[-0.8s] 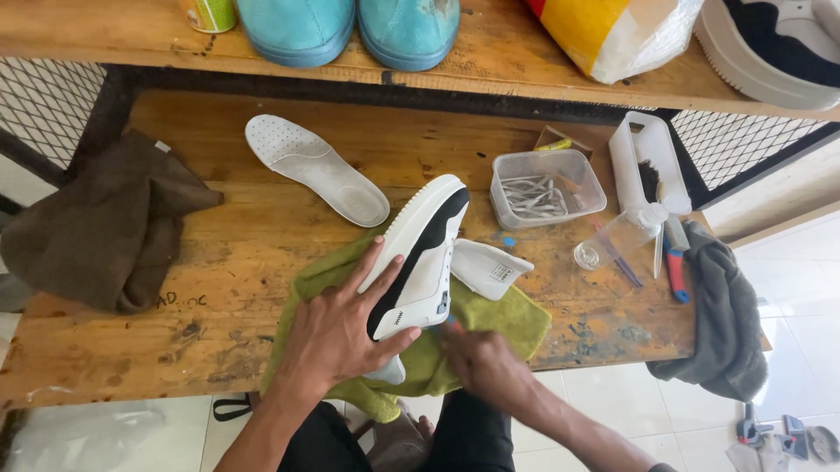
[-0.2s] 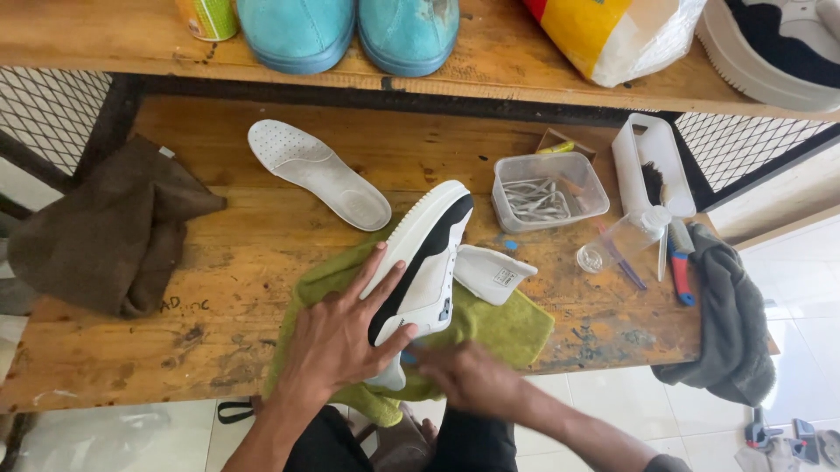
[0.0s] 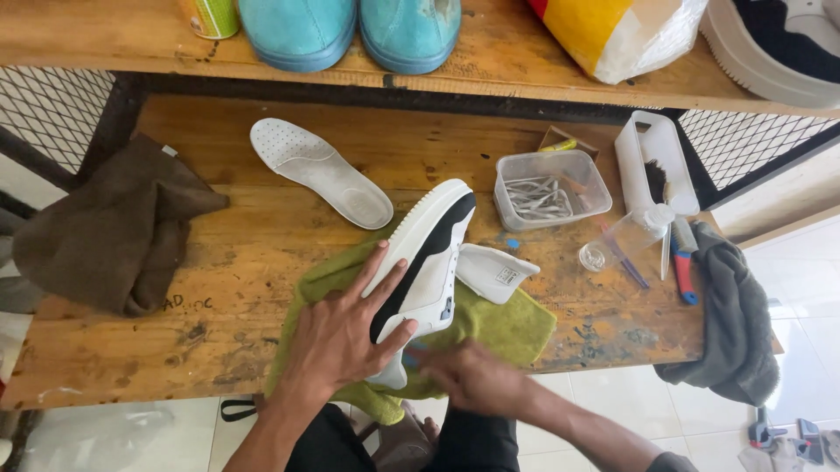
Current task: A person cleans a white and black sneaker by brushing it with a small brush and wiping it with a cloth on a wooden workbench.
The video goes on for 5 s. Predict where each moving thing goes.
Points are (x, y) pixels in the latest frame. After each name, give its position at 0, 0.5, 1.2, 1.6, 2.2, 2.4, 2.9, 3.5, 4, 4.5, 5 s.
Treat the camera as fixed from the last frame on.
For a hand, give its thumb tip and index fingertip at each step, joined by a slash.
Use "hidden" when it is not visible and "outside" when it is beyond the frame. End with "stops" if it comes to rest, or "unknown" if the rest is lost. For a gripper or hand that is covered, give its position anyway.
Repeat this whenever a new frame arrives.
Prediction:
white and black sneaker: (424, 266) (424, 267) (426, 259) (367, 269) (359, 279) (367, 278) (389, 278) stops
small brush with red and blue handle: (419, 359) (421, 360) (509, 329) (535, 306) (554, 278) (559, 287) stops
green cloth: (419, 338) (419, 338) (419, 338) (419, 338) (419, 338) (438, 333) (452, 341) (367, 368) stops
left hand: (415, 325)/(403, 260) (414, 322)/(403, 259) (416, 340)/(410, 235) (342, 321)/(311, 245) (349, 347)/(306, 271) (360, 338)/(315, 268) (378, 318)/(346, 260) (391, 310)/(360, 251) (378, 309)/(353, 255) stops
right hand: (423, 373)/(411, 372) (429, 360)/(418, 357) (515, 325)/(504, 322) (534, 298)/(527, 291) (564, 288)/(571, 274) (546, 312)/(555, 305) (540, 303)/(521, 292) (445, 338)/(427, 339) (466, 336)/(457, 324) (453, 299)/(463, 274) (431, 264)/(453, 281)

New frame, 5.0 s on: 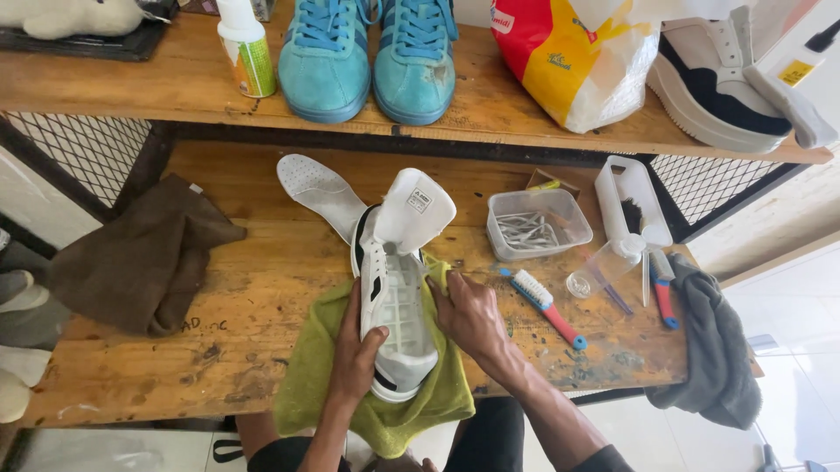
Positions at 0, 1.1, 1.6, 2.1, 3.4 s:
green cloth: (375, 370) (443, 363) (434, 380) (431, 388) (451, 389)
left hand: (382, 328)/(360, 277) (393, 349)/(342, 280) (396, 357)/(363, 294) (413, 357)/(354, 290) (403, 359)/(389, 329)
right hand: (431, 284)/(450, 299) (487, 367)/(482, 376) (465, 372)/(457, 386) (422, 403)/(433, 384) (438, 399)/(457, 412)

